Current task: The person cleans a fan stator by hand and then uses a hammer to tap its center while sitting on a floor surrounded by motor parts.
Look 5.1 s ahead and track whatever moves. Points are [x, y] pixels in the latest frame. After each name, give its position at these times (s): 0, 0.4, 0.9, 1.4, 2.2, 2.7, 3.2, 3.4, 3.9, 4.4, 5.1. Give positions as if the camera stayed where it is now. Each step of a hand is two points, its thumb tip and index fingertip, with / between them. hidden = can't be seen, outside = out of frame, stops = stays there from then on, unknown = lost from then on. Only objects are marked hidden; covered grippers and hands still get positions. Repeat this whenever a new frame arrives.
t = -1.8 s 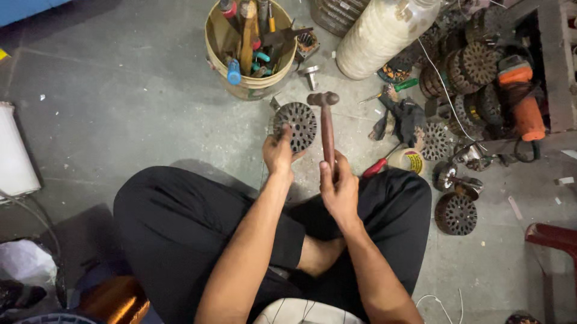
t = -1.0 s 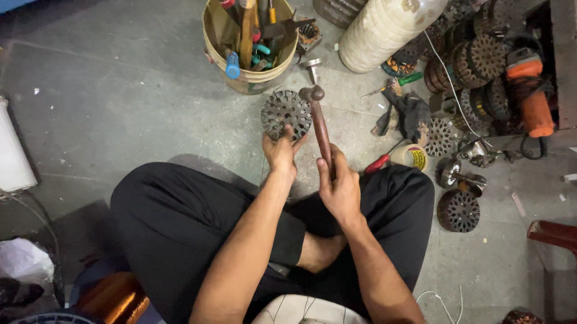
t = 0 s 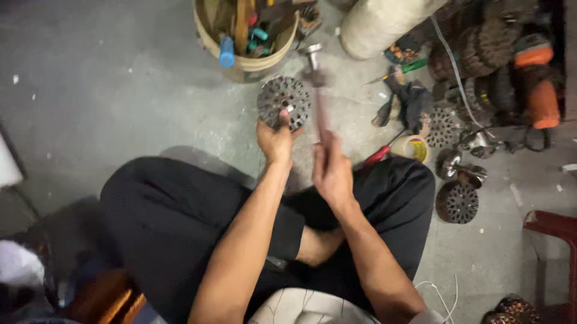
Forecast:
ball-peen hammer with wooden handle: [323, 112] [309, 118] [328, 127] [324, 115] [323, 107] [312, 111] [334, 101] [326, 102] [329, 112] stops
dark slotted fan stator: [284, 103] [278, 104] [287, 110] [283, 106] [280, 103] [280, 100] [283, 106] [296, 99] [341, 146] [503, 204] [476, 206]
left hand: [284, 113]/[275, 108] [283, 114]/[276, 109] [284, 120]/[271, 115] [287, 119]/[274, 122] [288, 116]/[274, 118] [288, 116]/[274, 115] [277, 113]/[267, 112] [283, 111]/[283, 104] [331, 160]/[339, 150] [322, 140]/[319, 141] [311, 138]/[312, 137]
right hand: [319, 146]/[329, 130] [316, 149]/[323, 132] [325, 155]/[332, 142] [323, 151]/[333, 134] [319, 145]/[329, 129] [318, 143]/[328, 127] [344, 126]/[348, 108] [338, 130]/[342, 111] [354, 186]/[399, 125] [465, 218]/[508, 189] [454, 225]/[466, 190]

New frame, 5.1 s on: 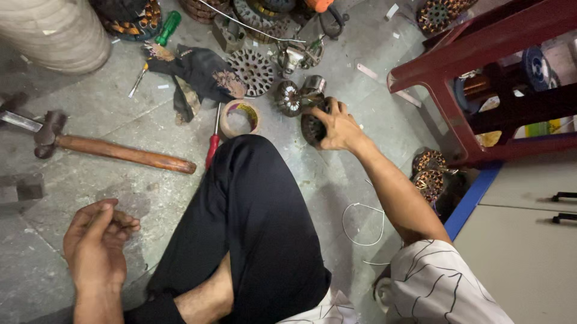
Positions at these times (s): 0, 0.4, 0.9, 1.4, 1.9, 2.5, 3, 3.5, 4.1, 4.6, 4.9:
ball-peen hammer with wooden handle: [113, 150] [113, 150] [113, 150] [113, 150] [113, 150] [113, 150] [113, 150] [79, 155] [107, 146] [108, 182] [112, 182]
dark slotted fan stator: [317, 124] [311, 127] [307, 129] [307, 135] stops
light grey slotted fan stator: [250, 73] [250, 73] [250, 73] [250, 73] [240, 63] [149, 146] [84, 209] [71, 223] [62, 222] [64, 219] [56, 217]
left hand: [106, 209]/[109, 204] [99, 212]/[100, 207] [95, 214]/[98, 210] [101, 213]/[104, 209] [96, 217]/[99, 213] [73, 216]/[89, 187] [74, 214]/[35, 199] [94, 236]/[17, 227] [100, 243]/[19, 217] [99, 241]/[16, 209] [94, 241]/[10, 210]
right hand: [319, 147]/[305, 109] [314, 149]/[301, 116] [312, 153]/[301, 116] [283, 119]/[284, 100] [255, 86]/[250, 37] [166, 191]/[140, 87] [121, 217]/[90, 178] [118, 189]/[99, 172] [128, 166]/[126, 152] [127, 185]/[126, 170] [131, 186]/[131, 170]

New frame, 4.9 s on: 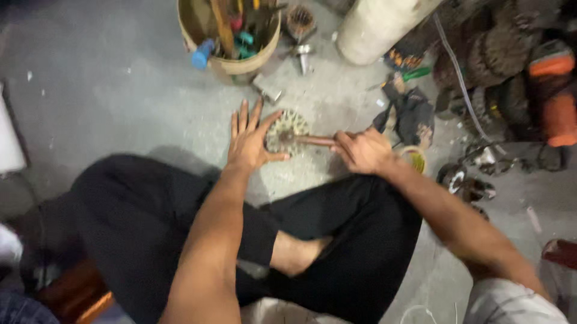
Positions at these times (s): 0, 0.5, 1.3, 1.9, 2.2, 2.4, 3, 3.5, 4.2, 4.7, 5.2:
ball-peen hammer with wooden handle: [316, 140] [321, 130] [394, 111] [342, 138] [324, 136] [321, 143] [331, 134] [347, 118] [366, 110] [352, 119] [364, 130]
light grey slotted fan stator: [287, 132] [289, 139] [298, 144] [288, 150] [293, 145] [296, 141] [295, 142] [296, 147] [288, 136] [269, 112] [266, 127]
left hand: [285, 160]/[280, 111] [289, 164]/[280, 115] [310, 162]/[298, 129] [284, 156]/[272, 130] [295, 173]/[280, 121] [296, 173]/[283, 120] [295, 173]/[280, 121] [307, 176]/[288, 120] [253, 121]/[297, 111] [291, 122]/[256, 94] [249, 105]/[266, 102]
right hand: [335, 152]/[341, 144] [338, 143]/[346, 136] [395, 136]/[393, 140] [351, 155]/[363, 149] [339, 152]/[350, 145] [336, 153]/[347, 145] [342, 147]/[352, 139] [351, 137]/[363, 133] [371, 127]/[384, 121] [359, 133]/[375, 121] [284, 127]/[298, 97]

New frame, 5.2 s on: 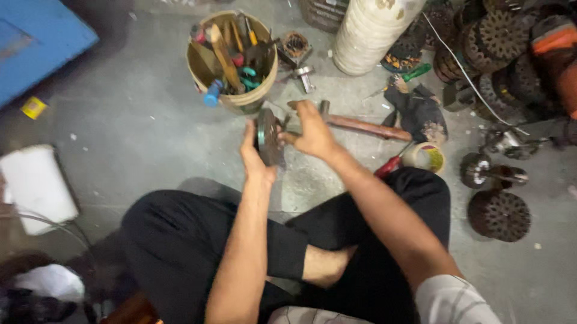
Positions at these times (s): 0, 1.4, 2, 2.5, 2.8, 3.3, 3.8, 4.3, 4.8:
ball-peen hammer with wooden handle: [362, 126] [362, 126] [348, 92] [310, 133] [321, 127] [318, 127] [333, 146] [320, 138] [309, 139]
light grey slotted fan stator: [268, 138] [276, 141] [279, 133] [280, 133] [281, 134] [282, 136] [287, 142] [283, 140] [282, 134]
left hand: [248, 121]/[265, 115] [273, 129]/[260, 126] [269, 126]/[260, 123] [270, 124]/[261, 123] [272, 127]/[261, 125] [272, 128]/[262, 128] [274, 140]/[269, 140] [282, 137]/[269, 140] [282, 131]/[270, 131]
right hand: [285, 135]/[292, 105] [304, 124]/[308, 119] [338, 121]/[345, 122] [313, 157]/[321, 151] [315, 152]/[322, 148] [316, 156]/[323, 142] [324, 166]/[325, 163] [318, 169]/[322, 157] [315, 157]/[322, 155]

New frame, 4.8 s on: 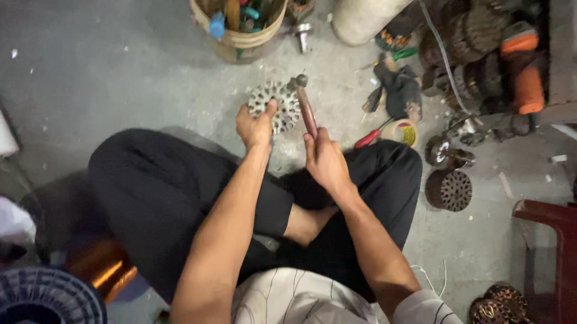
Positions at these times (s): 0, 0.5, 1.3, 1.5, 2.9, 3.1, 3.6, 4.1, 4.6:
ball-peen hammer with wooden handle: [307, 113] [321, 113] [317, 121] [312, 122] [321, 121] [314, 123] [333, 105] [348, 114] [317, 123]
light grey slotted fan stator: [274, 106] [277, 109] [278, 114] [277, 113] [276, 116] [275, 113] [275, 112] [276, 119] [276, 113]
left hand: [276, 102]/[261, 101] [277, 107]/[261, 108] [274, 109]/[268, 108] [272, 107]/[266, 108] [275, 111]/[261, 115] [273, 110]/[260, 116] stops
right hand: [313, 132]/[320, 132] [308, 141]/[313, 142] [313, 144]/[316, 152] [311, 144]/[313, 148] [314, 144]/[316, 152] [310, 145]/[315, 150] [324, 139]/[327, 142] [334, 140]/[332, 149] [313, 146]/[316, 156]

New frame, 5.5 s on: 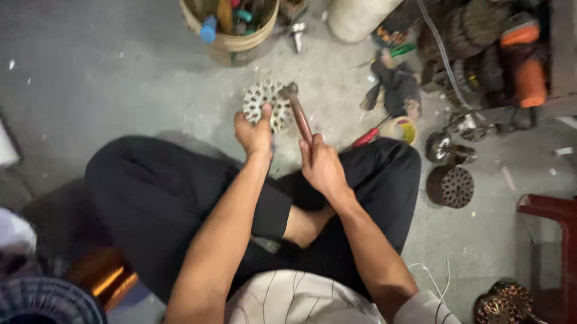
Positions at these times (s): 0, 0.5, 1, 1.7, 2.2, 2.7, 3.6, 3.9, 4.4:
ball-peen hammer with wooden handle: [301, 119] [324, 114] [316, 119] [321, 101] [362, 107] [327, 113] [311, 106] [349, 112] [311, 117]
right hand: [307, 139]/[315, 139] [314, 136]/[319, 145] [310, 141]/[315, 152] [318, 132]/[320, 135] [340, 131]/[339, 137] [322, 136]/[326, 145] [313, 135]/[318, 136] [339, 136]/[338, 145] [310, 140]/[316, 146]

